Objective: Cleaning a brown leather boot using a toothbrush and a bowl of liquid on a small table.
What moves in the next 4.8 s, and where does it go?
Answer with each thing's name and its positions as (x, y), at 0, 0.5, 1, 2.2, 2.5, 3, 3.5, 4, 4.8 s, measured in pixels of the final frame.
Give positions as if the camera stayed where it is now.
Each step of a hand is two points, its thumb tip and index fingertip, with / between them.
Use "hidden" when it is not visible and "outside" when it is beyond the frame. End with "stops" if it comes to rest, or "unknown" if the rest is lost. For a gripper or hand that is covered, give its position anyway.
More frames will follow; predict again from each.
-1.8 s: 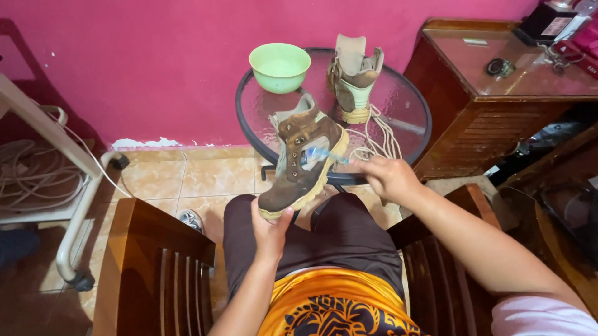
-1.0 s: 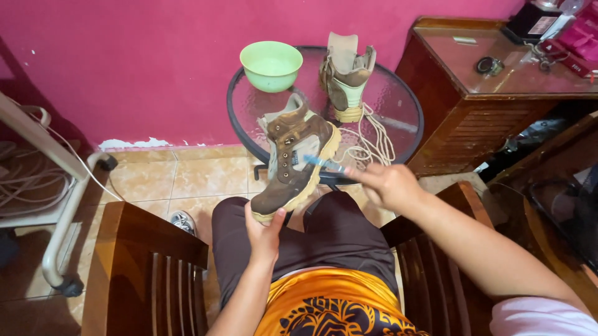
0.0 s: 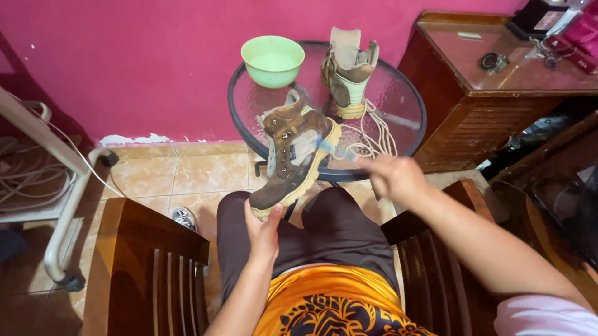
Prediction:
blue toothbrush: (341, 153) (311, 189) (317, 189) (330, 168) (327, 176) (326, 178) (325, 177) (335, 166) (328, 169)
right hand: (375, 176)/(358, 163) (350, 206)/(327, 196) (354, 205)/(333, 197) (367, 183)/(348, 173) (366, 191)/(345, 181) (363, 193)/(342, 185) (365, 192)/(347, 183) (373, 184)/(358, 174) (366, 188)/(346, 176)

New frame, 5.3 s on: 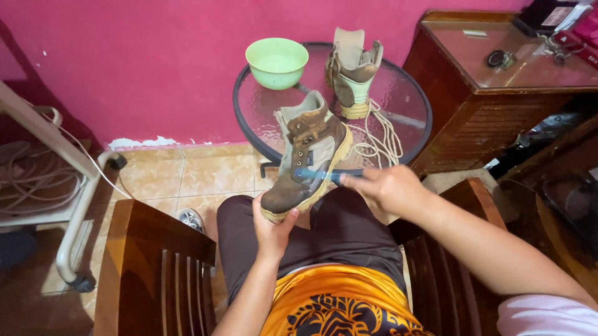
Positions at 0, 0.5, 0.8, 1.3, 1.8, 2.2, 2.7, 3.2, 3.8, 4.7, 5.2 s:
blue toothbrush: (325, 175) (319, 166) (322, 138) (319, 182) (335, 157) (325, 188) (340, 159) (326, 181) (336, 154) (342, 158) (339, 152)
left hand: (299, 210)/(271, 192) (301, 212)/(271, 191) (298, 210)/(271, 192) (300, 212)/(273, 192) (303, 212)/(274, 191) (300, 211)/(271, 192) (302, 211)/(272, 192) (303, 211)/(273, 192) (299, 208)/(273, 192) (295, 210)/(273, 195) (286, 206)/(267, 194)
right hand: (364, 191)/(341, 181) (354, 179)/(335, 171) (361, 155)/(341, 147) (352, 187)/(337, 183) (373, 175)/(356, 162) (363, 192)/(348, 191) (378, 175)/(366, 171) (366, 194)/(340, 186) (372, 176)/(355, 162) (377, 172)/(362, 166) (369, 177)/(361, 172)

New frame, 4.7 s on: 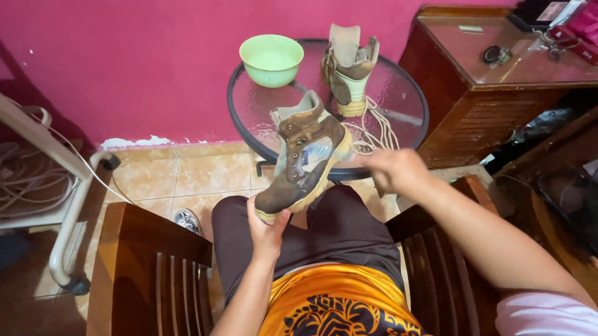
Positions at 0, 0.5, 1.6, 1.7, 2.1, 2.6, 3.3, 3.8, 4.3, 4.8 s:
blue toothbrush: (338, 156) (335, 150) (328, 161) (346, 134) (342, 148) (353, 126) (341, 152) (346, 145) (358, 129) (336, 163)
left hand: (291, 210)/(268, 194) (282, 205)/(262, 193) (276, 206)/(256, 190) (272, 205)/(253, 189) (269, 204)/(252, 189) (273, 204)/(253, 187) (274, 206)/(257, 190) (273, 207)/(256, 190) (273, 204)/(256, 190) (275, 200)/(261, 189)
right hand: (373, 170)/(359, 164) (366, 175)/(358, 170) (364, 174)/(347, 168) (373, 155)/(361, 148) (368, 167)/(357, 162) (377, 148)/(367, 141) (375, 167)/(363, 162) (381, 163)/(370, 157) (390, 150)/(379, 144) (369, 173)/(358, 170)

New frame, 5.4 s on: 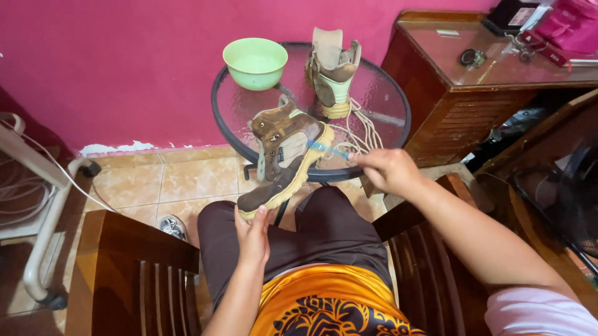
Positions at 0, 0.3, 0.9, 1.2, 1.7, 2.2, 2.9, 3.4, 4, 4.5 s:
blue toothbrush: (334, 152) (334, 155) (330, 143) (331, 141) (336, 137) (335, 144) (347, 134) (342, 128) (338, 128) (328, 94)
left hand: (266, 204)/(250, 194) (266, 204)/(250, 194) (271, 205)/(256, 198) (270, 205)/(255, 199) (271, 206)/(256, 200) (270, 205)/(255, 198) (271, 205)/(255, 198) (271, 206)/(253, 196) (273, 209)/(255, 199) (272, 215)/(254, 200)
right hand: (365, 166)/(353, 163) (367, 169)/(355, 164) (357, 165)/(346, 163) (355, 165)/(347, 160) (360, 161)/(353, 159) (366, 163)/(355, 159) (372, 155)/(364, 149) (368, 150)/(359, 143) (365, 149)/(355, 144) (360, 113)/(345, 104)

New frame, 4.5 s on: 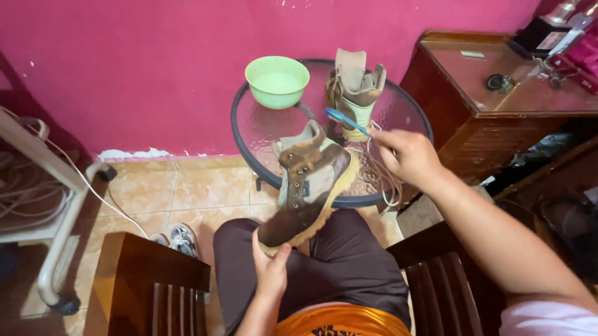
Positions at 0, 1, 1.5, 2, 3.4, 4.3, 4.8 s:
brown leather boot: (309, 189) (289, 186) (287, 180) (312, 188) (314, 189) (317, 188) (319, 190)
blue toothbrush: (351, 122) (294, 83) (305, 83) (340, 154) (318, 158) (356, 150) (336, 170)
left hand: (288, 243)/(269, 224) (265, 239)/(252, 217) (263, 231)/(254, 219) (286, 239)/(274, 227) (303, 243)/(283, 229) (302, 242)/(282, 228) (306, 246)/(283, 229)
right hand: (383, 144)/(369, 133) (306, 71)/(304, 76) (326, 98)/(319, 100) (374, 178)/(358, 162) (352, 182)/(334, 163) (394, 173)/(374, 159) (372, 187)/(354, 177)

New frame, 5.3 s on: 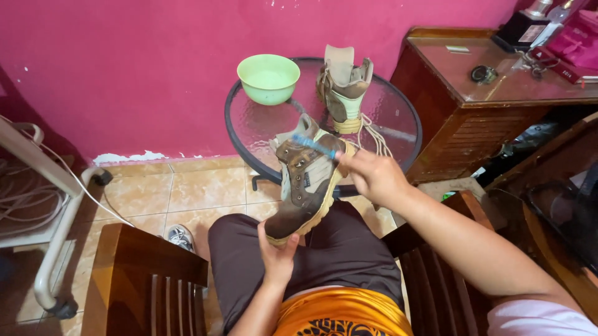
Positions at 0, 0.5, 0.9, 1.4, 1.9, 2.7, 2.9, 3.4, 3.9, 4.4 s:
blue toothbrush: (320, 147) (337, 132) (324, 129) (323, 124) (342, 139) (343, 147) (345, 148) (348, 162) (353, 149) (332, 170)
right hand: (355, 167)/(336, 154) (362, 153)/(350, 141) (349, 152)/(337, 141) (343, 137)/(332, 128) (361, 159)/(352, 148) (368, 173)/(360, 165) (370, 170)/(361, 164) (375, 185)/(364, 176) (378, 174)/(369, 166) (367, 188)/(353, 179)

